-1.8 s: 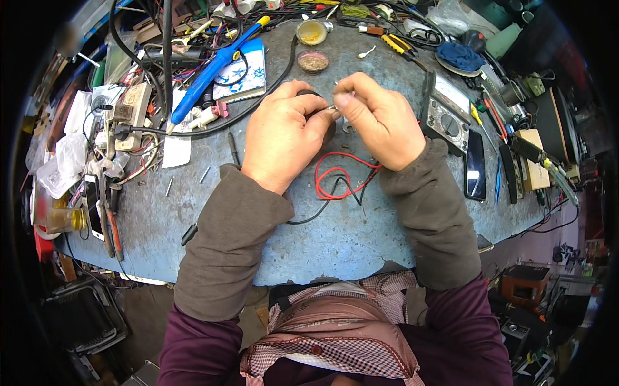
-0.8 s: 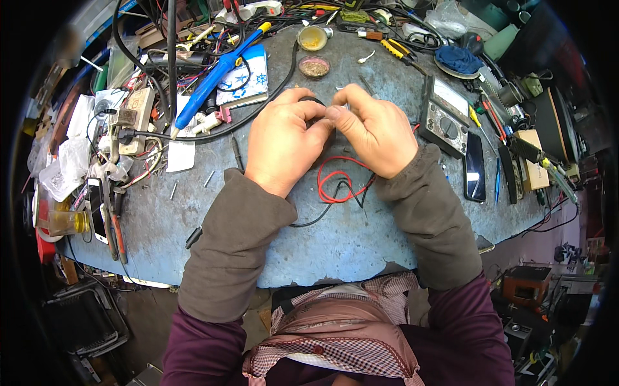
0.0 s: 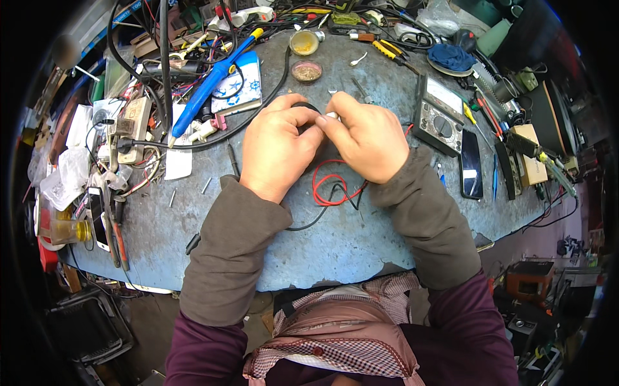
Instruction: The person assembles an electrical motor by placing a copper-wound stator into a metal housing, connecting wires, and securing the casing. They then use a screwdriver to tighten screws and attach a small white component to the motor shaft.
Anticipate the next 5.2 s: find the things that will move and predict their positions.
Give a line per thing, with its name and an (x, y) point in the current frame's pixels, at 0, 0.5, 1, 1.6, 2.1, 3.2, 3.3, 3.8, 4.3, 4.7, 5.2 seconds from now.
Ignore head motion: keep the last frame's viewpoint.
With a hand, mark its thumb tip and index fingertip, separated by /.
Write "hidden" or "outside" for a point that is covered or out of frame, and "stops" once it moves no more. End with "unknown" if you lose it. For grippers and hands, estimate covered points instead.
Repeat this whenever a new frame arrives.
round black electric motor: (305, 112) (305, 112) (305, 112) (305, 113) (302, 123) (326, 144) (326, 144) (325, 144) (321, 145) (319, 146) (312, 149)
small white shaft cap: (332, 117) (329, 117) (326, 118) (318, 107) (312, 99) (333, 121) (333, 120) (328, 120) (323, 120) (317, 123) (304, 119)
left hand: (318, 126)/(317, 118) (319, 128)/(317, 119) (319, 129)/(317, 119) (316, 128)/(315, 118) (302, 114)/(300, 94) (319, 127)/(327, 119) (319, 122)/(325, 117) (325, 120)/(328, 122) (316, 120)/(324, 116) (312, 128)/(315, 122) (303, 137)/(308, 128)
right hand: (318, 117)/(331, 118) (322, 114)/(336, 119) (319, 114)/(335, 116) (323, 112)/(336, 110) (370, 106)/(369, 101) (335, 112)/(332, 115) (335, 114)/(333, 117) (330, 119)/(327, 125) (327, 118)/(323, 125) (327, 130)/(322, 132) (325, 135)/(320, 127)

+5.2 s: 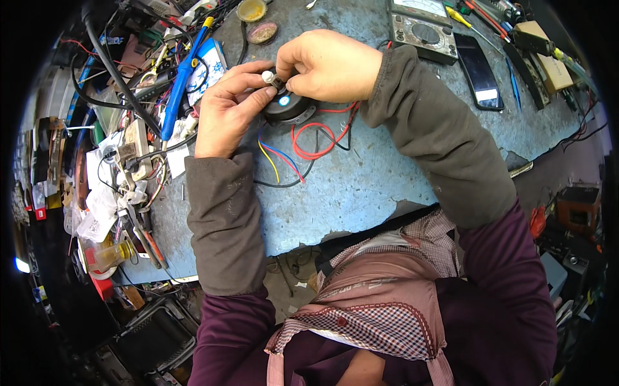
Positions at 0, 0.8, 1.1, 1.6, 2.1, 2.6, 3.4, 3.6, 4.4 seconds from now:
round black electric motor: (287, 101) (292, 96) (294, 96) (299, 93) stops
small white shaft cap: (268, 76) (275, 81) (280, 79) (285, 75) (282, 76) (285, 76) (286, 74) stops
small silver wrench: (284, 42) (284, 42) (284, 42) (284, 42) (304, 31) (312, 45) (303, 39) (346, 2) (312, 73)
left hand: (274, 93)/(275, 83) (279, 95)/(279, 87) (287, 92)/(280, 88) (289, 89)/(286, 82) (285, 90)/(283, 80) (291, 91)/(285, 83) stops
right hand: (293, 83)/(288, 78) (322, 49)/(319, 50) (347, 30)/(345, 28) (314, 56)/(321, 49) (324, 54)/(332, 44) (344, 58)/(353, 50) (324, 45)/(334, 40) (337, 15)/(336, 17) (326, 94)/(334, 101)

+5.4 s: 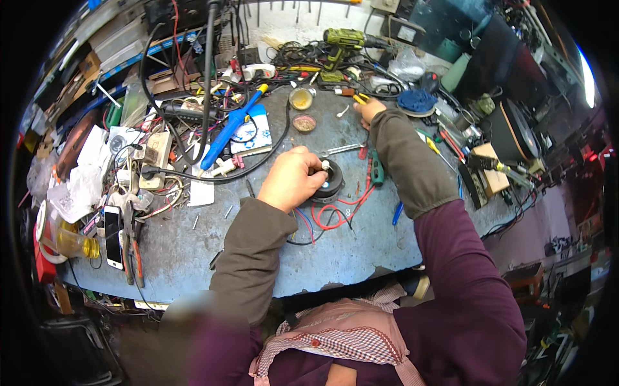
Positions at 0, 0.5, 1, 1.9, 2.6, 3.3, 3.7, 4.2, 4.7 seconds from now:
round black electric motor: (328, 180) (321, 181) (319, 181) (320, 182) (320, 182) (317, 182) (318, 179) stops
yellow-handled pliers: (363, 99) (356, 108) (400, 177) (341, 189) (341, 189) (340, 183) (349, 193) (382, 225) (382, 225)
left hand: (324, 175)/(322, 169) (311, 176)/(315, 169) (315, 164)/(306, 168) (321, 158)/(308, 165) (322, 158)/(311, 163) (318, 155)/(306, 164) (311, 151)/(306, 156) (366, 301)/(370, 289) (330, 279)/(302, 267)
right hand: (356, 103)/(364, 101) (372, 110)/(373, 106) (402, 192)/(395, 172) (351, 219)/(355, 210) (353, 215)/(355, 206) (349, 207)/(353, 200) (363, 223)/(362, 213) (379, 301)/(373, 296) (346, 298)/(333, 299)

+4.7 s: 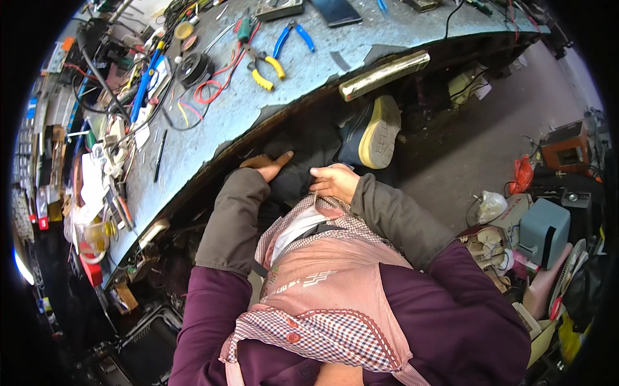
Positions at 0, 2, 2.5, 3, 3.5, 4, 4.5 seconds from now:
small white shaft cap: hidden (179, 66) (179, 66) (179, 66) (179, 66) (179, 66) (200, 56)
left hand: (291, 156)/(271, 157) (280, 217)/(273, 219) (285, 160)/(282, 159) (258, 213)/(253, 213) (202, 221)/(208, 224) (162, 122)/(156, 111) (201, 90)/(185, 69)
right hand: (311, 171)/(308, 179) (303, 73)/(315, 73) (305, 76)/(315, 75) (316, 71)/(331, 72) (246, 65)/(246, 58) (209, 67)/(207, 52) (207, 86)/(193, 57)

